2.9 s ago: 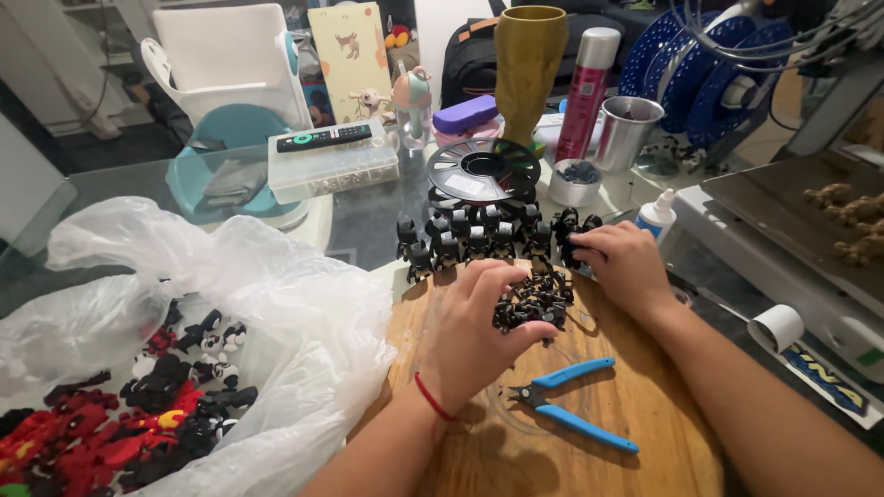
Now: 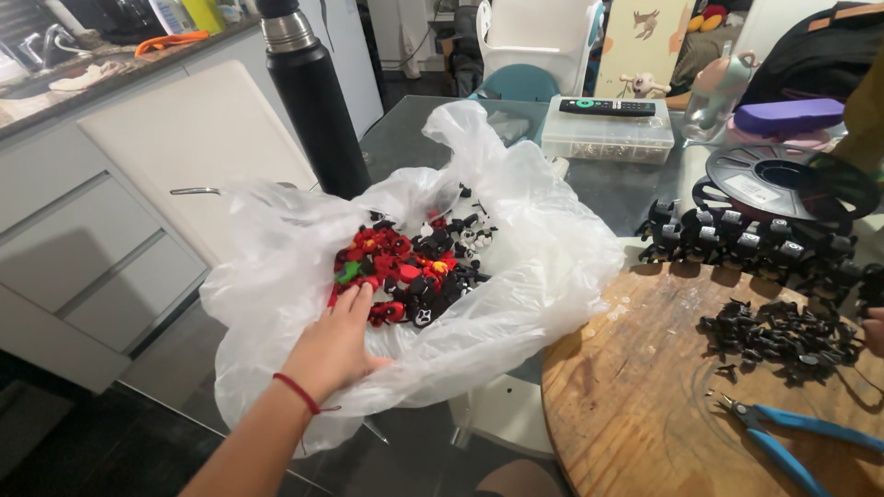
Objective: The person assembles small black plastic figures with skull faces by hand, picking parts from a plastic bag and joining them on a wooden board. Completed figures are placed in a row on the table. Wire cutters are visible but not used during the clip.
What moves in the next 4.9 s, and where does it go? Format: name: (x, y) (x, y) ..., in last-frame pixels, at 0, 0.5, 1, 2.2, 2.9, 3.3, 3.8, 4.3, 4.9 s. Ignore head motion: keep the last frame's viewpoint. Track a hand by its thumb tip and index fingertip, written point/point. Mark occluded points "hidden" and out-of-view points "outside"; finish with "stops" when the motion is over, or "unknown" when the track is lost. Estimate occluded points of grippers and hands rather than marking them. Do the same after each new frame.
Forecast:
white plastic bag of parts: (412, 283) (412, 283) (412, 283) (412, 283) (412, 283) (412, 283) (412, 283) (391, 272) (416, 240)
left hand: (391, 368)/(368, 286) (377, 324)/(397, 296) (396, 281)/(404, 279) (426, 309)/(470, 289) (441, 291)/(478, 272) (442, 250)/(459, 252) (479, 211)/(488, 194) (483, 191)/(487, 196) (465, 191)/(469, 197)

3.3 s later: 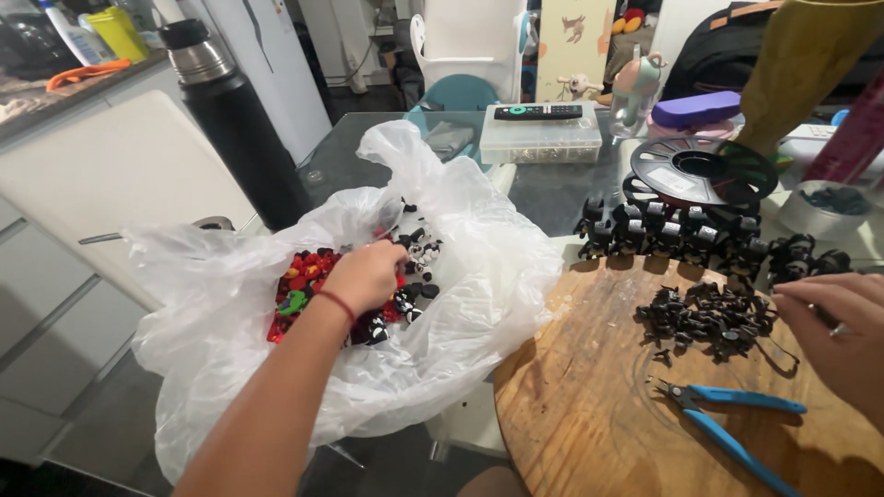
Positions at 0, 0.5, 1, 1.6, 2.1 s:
white plastic bag of parts: (345, 304) (345, 304) (333, 296) (357, 260) (359, 267)
left hand: (386, 268)/(404, 267) (420, 225)/(429, 206) (425, 203)/(431, 208) (408, 205)/(414, 210) (401, 221)/(393, 210)

